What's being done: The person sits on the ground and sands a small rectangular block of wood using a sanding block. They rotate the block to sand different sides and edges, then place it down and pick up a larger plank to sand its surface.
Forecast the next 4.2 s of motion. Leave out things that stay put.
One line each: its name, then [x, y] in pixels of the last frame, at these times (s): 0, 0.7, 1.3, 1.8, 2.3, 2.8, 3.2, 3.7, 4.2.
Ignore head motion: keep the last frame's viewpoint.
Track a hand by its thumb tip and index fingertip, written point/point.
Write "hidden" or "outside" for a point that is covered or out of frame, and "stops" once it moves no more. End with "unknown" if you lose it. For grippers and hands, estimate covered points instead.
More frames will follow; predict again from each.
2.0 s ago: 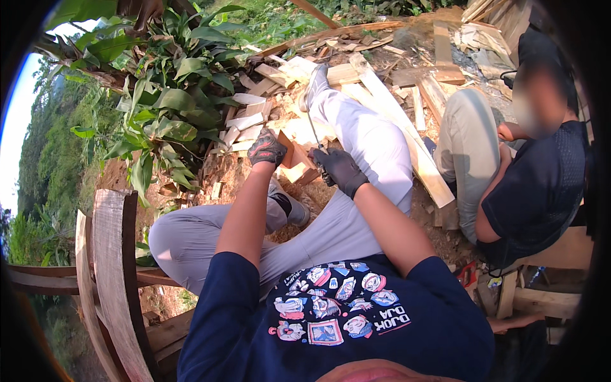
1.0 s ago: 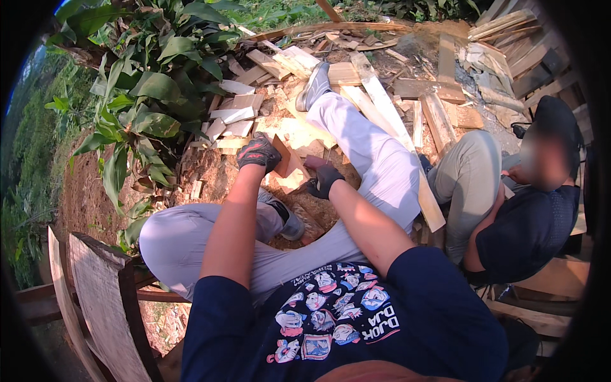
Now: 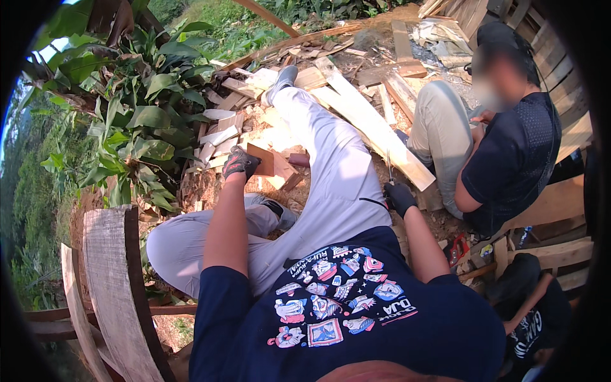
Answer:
small brown wood block: [260, 159] [264, 157] [267, 159] [266, 158] [265, 156] [255, 163] [239, 172] [249, 172] [239, 155]
wide light wooden board: [277, 139] [277, 139] [277, 139] [277, 139] [277, 139] [277, 139] [252, 141] [256, 109] [277, 122]
left hand: [259, 160]/[239, 152] [261, 156]/[246, 147] [265, 165]/[247, 158] [264, 164]/[251, 158] [268, 164]/[251, 159] [249, 168]/[237, 160] [242, 181]/[230, 176] [249, 178]/[240, 172] [234, 155]/[215, 144]
right hand: [386, 185]/[385, 190] [386, 187]/[387, 183] [395, 129]/[395, 119] [293, 156]/[298, 158] [287, 147]/[300, 149] [293, 142]/[299, 147] [280, 132]/[281, 137] [270, 117]/[282, 110] [284, 126]/[290, 117]

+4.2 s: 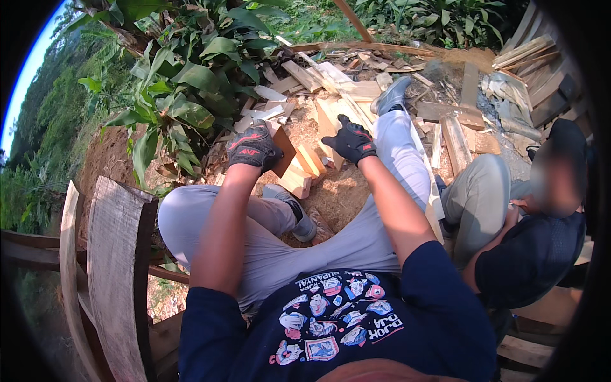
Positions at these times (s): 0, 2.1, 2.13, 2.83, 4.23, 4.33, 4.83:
small brown wood block: [282, 151] [319, 114] [322, 119] [334, 133] [322, 131] [318, 134] [313, 136]
wide light wooden board: [330, 130] [321, 246] [322, 244] [328, 232] stops
left hand: [276, 150]/[260, 130] [320, 119]/[292, 95] [323, 125]/[297, 102] [334, 132]/[314, 111] [324, 133]/[302, 116] [319, 134]/[298, 118] [314, 135]/[295, 119]
right hand: [335, 136]/[344, 127] [369, 238]/[378, 225] [368, 237]/[378, 224] [384, 227]/[395, 230] [400, 232]/[405, 238] [400, 229]/[405, 236] [417, 233]/[419, 237]

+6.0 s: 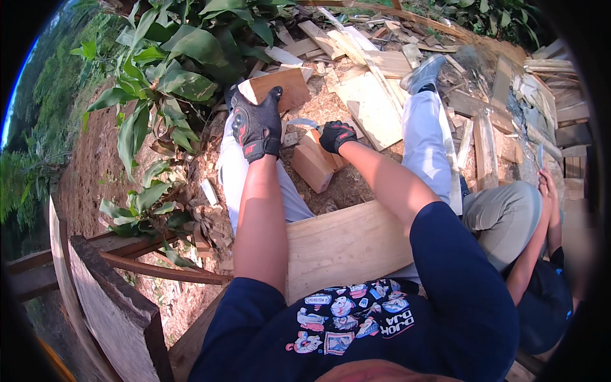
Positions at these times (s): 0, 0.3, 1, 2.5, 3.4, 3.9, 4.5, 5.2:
small brown wood block: [278, 90] [283, 90] [285, 95] [294, 98] [318, 131] [350, 151] [349, 153] [354, 149]
curved knife with wooden handle: [307, 123] hidden hidden hidden hidden hidden [391, 124] [393, 120]
thick reddish wood block: [311, 167] [311, 167] [308, 166] [326, 141] [344, 161] [353, 169] stops
orange-tan wood block: [327, 151] [327, 151] [327, 151] [341, 161] [359, 165] hidden hidden hidden
left hand: [279, 90]/[249, 88] [285, 91]/[254, 85] [285, 95]/[255, 86] [297, 99]/[257, 87] [319, 131]/[295, 111] [352, 156]/[336, 132] [349, 162]/[329, 138] [351, 157]/[337, 136]
right hand: [323, 137]/[329, 132] [375, 148]/[381, 142] [305, 178]/[313, 158] [329, 143]/[328, 126] [334, 154]/[339, 132] [351, 114]/[352, 115] [388, 137]/[393, 122] [393, 125]/[399, 117]

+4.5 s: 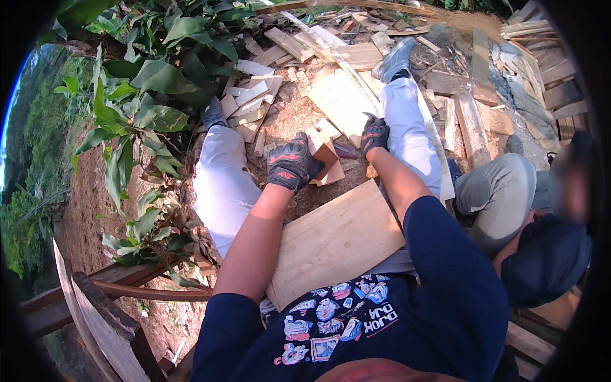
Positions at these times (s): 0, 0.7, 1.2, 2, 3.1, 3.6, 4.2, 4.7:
curved knife with wooden handle: [369, 117] [371, 113] [363, 125] [343, 155] [366, 137] [394, 217] [379, 151] [344, 139]
left hand: [324, 166]/[302, 145] [326, 160]/[310, 142] [326, 161]/[306, 144] [322, 157]/[304, 132] [322, 167]/[311, 145] [323, 160]/[312, 144] [320, 159]/[304, 143] [323, 157]/[303, 140]
right hand: [368, 131]/[372, 115] [371, 118]/[377, 109] [366, 115]/[367, 113] [351, 140]/[348, 134] [401, 121]/[394, 113] [393, 204]/[400, 174] [376, 173]/[382, 163] [348, 155]/[354, 151]

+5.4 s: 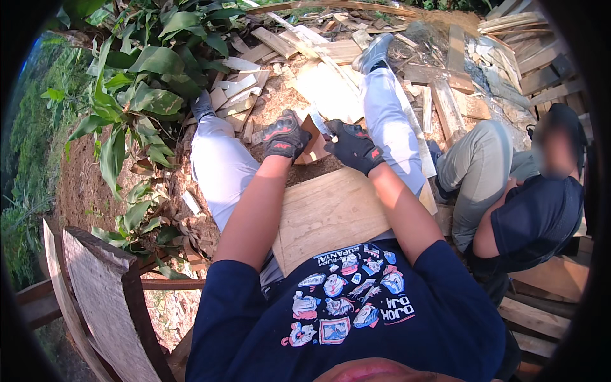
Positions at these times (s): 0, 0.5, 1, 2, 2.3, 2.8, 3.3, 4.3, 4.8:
curved knife with wooden handle: [321, 125] [320, 121] [313, 113] [320, 97] [313, 93] hidden hidden [300, 117] [301, 117]
left hand: [305, 136]/[291, 121] [310, 134]/[291, 122] [306, 130]/[293, 123] [311, 135]/[288, 128] [309, 136]/[283, 130] [309, 144]/[289, 137] [309, 150]/[292, 140] [311, 150]/[300, 139] [307, 150]/[305, 138]
right hand: [327, 146]/[330, 132] [331, 139]/[331, 124] [327, 139]/[322, 119] [324, 123]/[323, 117] [317, 123]/[316, 120] [316, 140]/[315, 136] [317, 139]/[316, 136] [318, 138]/[317, 131] [316, 133]/[317, 131]

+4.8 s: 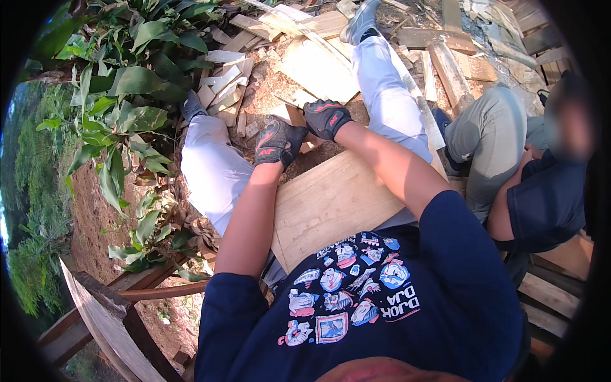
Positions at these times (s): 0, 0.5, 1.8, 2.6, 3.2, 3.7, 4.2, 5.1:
small brown wood block: [292, 117] [291, 117] [297, 123] [295, 129] [299, 123] [297, 122] [302, 124] [295, 126]
curved knife with wooden handle: [290, 103] [288, 103] [312, 91] [317, 86] [310, 103] [306, 107] [309, 109] [319, 98]
left hand: [302, 138]/[299, 125] [307, 137]/[290, 127] [290, 138]/[289, 129] [293, 139]/[275, 126] [298, 133]/[273, 123] [299, 132]/[273, 122] [304, 133]/[280, 125] [294, 133]/[271, 116]
right hand: [309, 118]/[311, 115] [310, 120]/[311, 114] [303, 107]/[306, 110] [312, 104]/[318, 101] [323, 116]/[324, 114] [318, 124]/[320, 121] [320, 126]/[320, 120] [327, 123]/[326, 119]

